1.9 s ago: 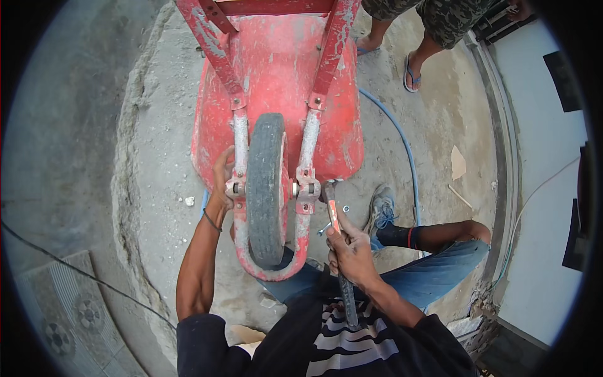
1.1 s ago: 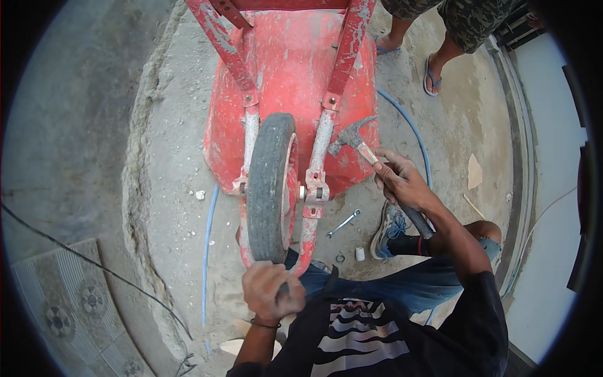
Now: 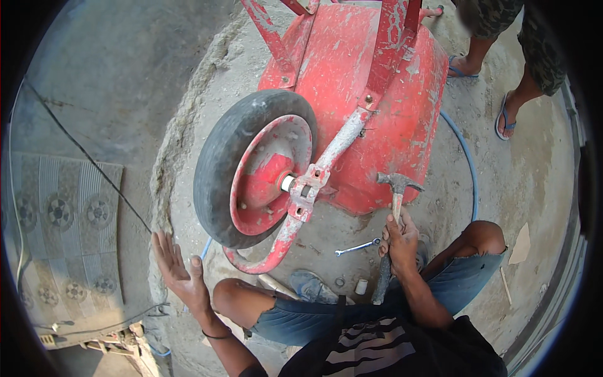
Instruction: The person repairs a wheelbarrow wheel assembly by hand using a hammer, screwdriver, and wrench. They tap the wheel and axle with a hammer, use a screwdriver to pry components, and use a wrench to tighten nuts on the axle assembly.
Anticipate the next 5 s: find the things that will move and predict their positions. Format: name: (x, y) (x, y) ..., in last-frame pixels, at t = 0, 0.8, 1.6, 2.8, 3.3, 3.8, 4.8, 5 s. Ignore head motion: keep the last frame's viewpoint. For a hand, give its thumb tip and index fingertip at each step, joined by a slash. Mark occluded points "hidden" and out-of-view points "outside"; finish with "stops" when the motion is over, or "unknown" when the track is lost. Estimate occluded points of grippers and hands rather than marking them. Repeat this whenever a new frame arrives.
claw hammer: (396, 217) (372, 236) (354, 228) stops
small metal bolt: hidden hidden hidden hidden hidden hidden (312, 259) (324, 246)
left hand: (196, 255)/(152, 235) (193, 261)/(165, 256) (255, 235)/(211, 215) (252, 227)/(220, 210) (233, 289)/(192, 275) (316, 276)/(312, 270) (299, 239)/(296, 240) (310, 237)/(308, 231)
right hand: (392, 213)/(393, 204) (366, 233)/(370, 226) (352, 219)/(354, 206) (267, 133)/(233, 102) (348, 202)/(351, 195) (328, 255)/(322, 251) (311, 255)/(314, 253) (326, 250)/(321, 242)

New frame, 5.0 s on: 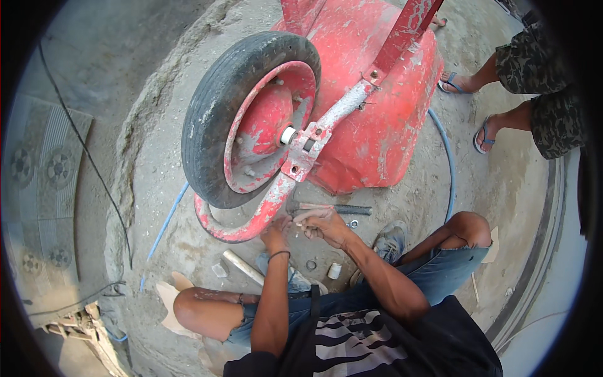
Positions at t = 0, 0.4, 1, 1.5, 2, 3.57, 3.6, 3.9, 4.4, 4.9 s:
small metal bolt: (299, 224) (319, 185) (301, 161) hidden hidden hidden hidden hidden hidden hidden
left hand: (280, 216)/(278, 210) (303, 197)/(296, 189) (277, 139)/(277, 120) (317, 143)/(302, 131) (312, 151)/(303, 126) (325, 188)/(315, 169) (333, 206)/(324, 190) (302, 183)/(304, 178) (311, 156)/(324, 150) (306, 149)/(309, 150)
right hand: (302, 228)/(295, 219) (329, 180)/(324, 174) (311, 155)/(309, 158) (302, 146)/(300, 148) (300, 156)/(298, 153) (308, 159)/(299, 157) (309, 160)/(300, 157) (307, 151)/(302, 148) (326, 156)/(326, 134) (341, 156)/(344, 132)

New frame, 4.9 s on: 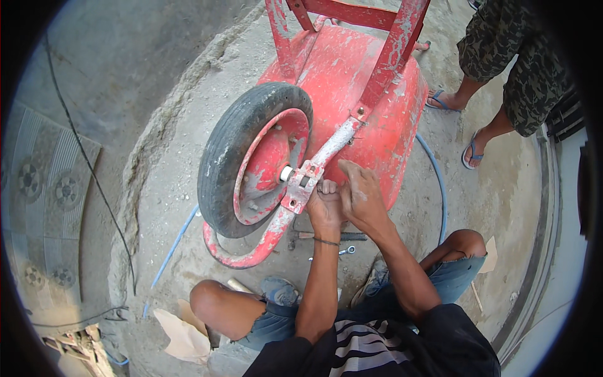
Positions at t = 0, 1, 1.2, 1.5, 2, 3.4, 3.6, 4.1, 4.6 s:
claw hammer: (343, 236) (385, 222) (396, 171) (382, 162) (382, 167) (377, 157) (370, 161) (400, 167) (364, 207)
left hand: (313, 180)/(316, 181) (317, 187)/(313, 185) (317, 186)/(314, 185) (316, 186)/(312, 185) (319, 184)/(317, 185) (313, 182)/(315, 185) (313, 186)/(314, 189) (308, 186)/(314, 185) (312, 184)/(324, 170)
right hand: (344, 186)/(346, 164) (393, 241)/(389, 227) (401, 201)/(397, 186) (387, 178)/(383, 156) (393, 186)/(388, 162) (384, 189)/(380, 165) (379, 194)/(375, 165) (398, 207)/(398, 184) (361, 224)/(348, 228)

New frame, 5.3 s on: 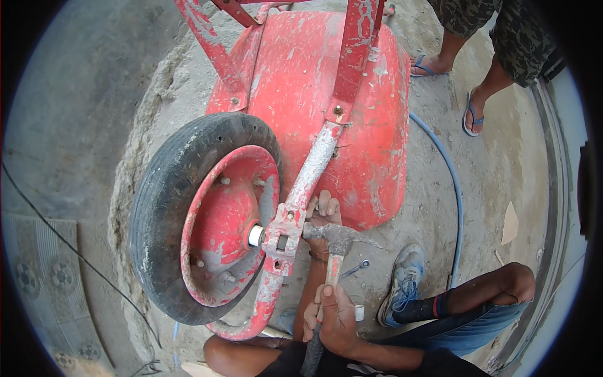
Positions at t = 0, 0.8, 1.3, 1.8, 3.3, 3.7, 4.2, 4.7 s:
claw hammer: (333, 273) (373, 183) (374, 170) (432, 169) (389, 283) stops
left hand: (294, 217)/(307, 216) (294, 216)/(305, 220) (295, 213)/(296, 190) (301, 213)/(310, 200) (297, 213)/(292, 200) (299, 213)/(290, 197) stops
right hand: (327, 288)/(317, 300) (385, 188)/(369, 181) (375, 186)/(362, 166) (441, 178)/(421, 159) (299, 203)/(291, 201) (301, 201)/(288, 202) (301, 195)/(296, 192) (305, 190)/(302, 183)

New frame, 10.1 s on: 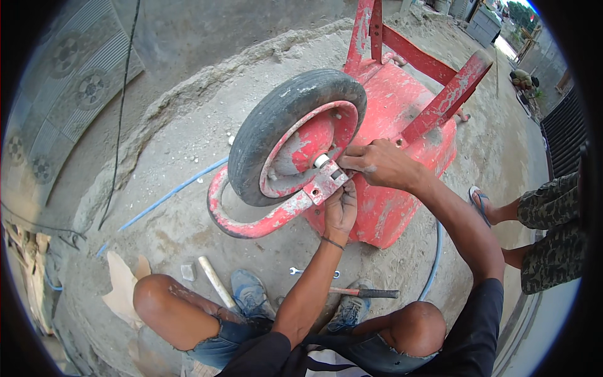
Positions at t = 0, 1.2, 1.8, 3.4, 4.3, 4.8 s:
small metal bolt: hidden hidden hidden (308, 210) (304, 209) (299, 196)
left hand: (338, 182)/(338, 170) (328, 180)/(333, 175) (243, 250)/(241, 250) (309, 218)/(310, 207) (305, 219)/(304, 207) (299, 206)/(297, 193)
right hand: (360, 169)/(351, 162) (352, 171)/(345, 159) (352, 248)/(352, 245) (348, 243)/(342, 237) (344, 252)/(340, 248) (347, 260)/(340, 256)

